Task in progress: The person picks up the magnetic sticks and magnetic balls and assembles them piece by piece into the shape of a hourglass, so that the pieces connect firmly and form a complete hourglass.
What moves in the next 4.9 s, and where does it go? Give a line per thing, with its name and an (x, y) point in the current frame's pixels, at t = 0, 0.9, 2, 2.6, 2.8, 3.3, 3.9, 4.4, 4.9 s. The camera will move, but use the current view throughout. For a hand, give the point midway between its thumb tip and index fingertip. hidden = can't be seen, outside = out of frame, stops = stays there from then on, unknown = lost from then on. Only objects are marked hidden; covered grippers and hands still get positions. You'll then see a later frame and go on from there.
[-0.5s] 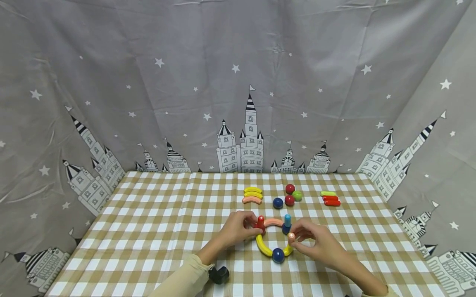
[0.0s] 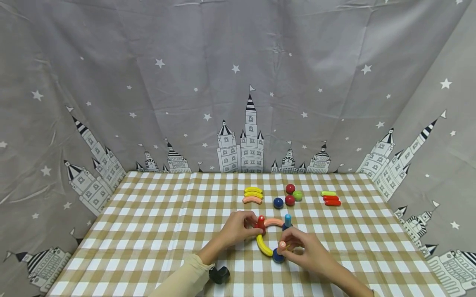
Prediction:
green magnetic ball: (297, 196) (297, 196) (297, 196) (297, 196) (297, 196) (299, 197) (301, 198) (307, 204) (306, 211)
right hand: (271, 245) (270, 246) (294, 203) (288, 193) (286, 193) (290, 197) (291, 198) (298, 205) (297, 213)

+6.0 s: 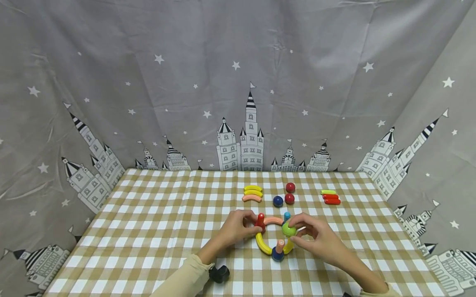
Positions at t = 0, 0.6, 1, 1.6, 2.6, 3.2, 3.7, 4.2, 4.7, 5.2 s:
pink straight magnetic stick: (280, 246) (280, 246) (280, 245) (277, 242) (277, 242) (277, 241) (277, 241) (277, 241) (271, 239) (271, 241)
green magnetic ball: (289, 229) (282, 238) (282, 234) (277, 226) stops
left hand: (252, 226) (252, 225) (252, 225) (253, 222) (261, 225) (261, 225) (261, 225) (261, 225) (261, 221) (266, 223)
right hand: (279, 231) (272, 241) (272, 233) (265, 224) (266, 225) (268, 224) (278, 216) (276, 218) (274, 222) (274, 222)

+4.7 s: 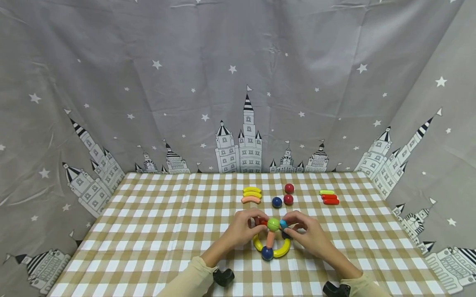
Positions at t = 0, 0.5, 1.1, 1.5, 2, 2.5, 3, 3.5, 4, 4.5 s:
right hand: (273, 223) (273, 222) (273, 225) (272, 226) (273, 226) (288, 217) (314, 207) (320, 200) (318, 201) (317, 204)

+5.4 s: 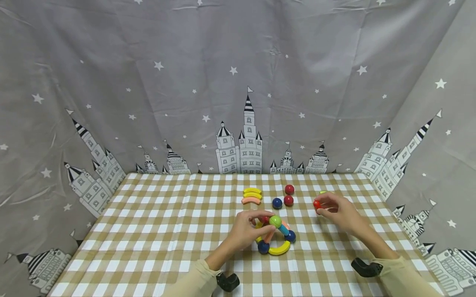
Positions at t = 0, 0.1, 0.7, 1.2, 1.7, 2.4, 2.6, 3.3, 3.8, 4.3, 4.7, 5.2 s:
red straight magnetic stick: (317, 206) (314, 208) (297, 211) (284, 211) (277, 213) stops
right hand: (307, 205) (304, 205) (287, 209) (275, 209) (268, 211) (279, 209) (289, 209) (291, 205) (303, 198) (315, 196) (315, 198) (316, 200)

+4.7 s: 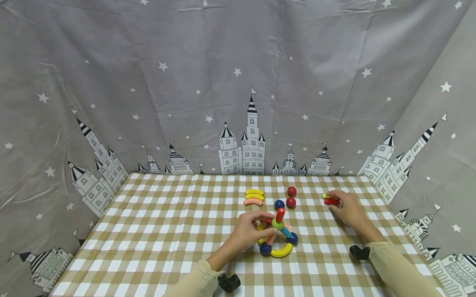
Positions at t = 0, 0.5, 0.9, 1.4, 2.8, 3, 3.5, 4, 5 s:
red straight magnetic stick: (332, 202) (331, 204) (329, 205) (324, 206) (288, 213) stops
right hand: (318, 200) (319, 202) (318, 202) (314, 204) (279, 212) (280, 211) (281, 212) (284, 207) (284, 190)

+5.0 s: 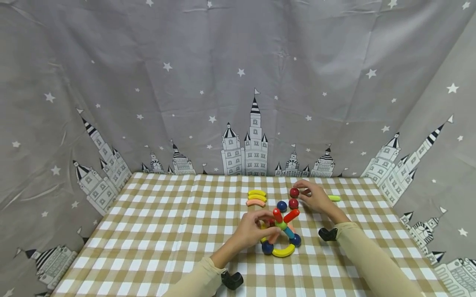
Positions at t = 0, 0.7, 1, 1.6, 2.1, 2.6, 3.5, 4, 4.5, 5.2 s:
dark red magnetic ball: (294, 193) (294, 192) (295, 192) (304, 195) (308, 202) (308, 205) (302, 207) (302, 207) stops
right hand: (287, 191) (284, 192) (285, 192) (294, 195) (298, 202) (299, 206) (294, 207) (289, 210) (279, 216) (270, 216)

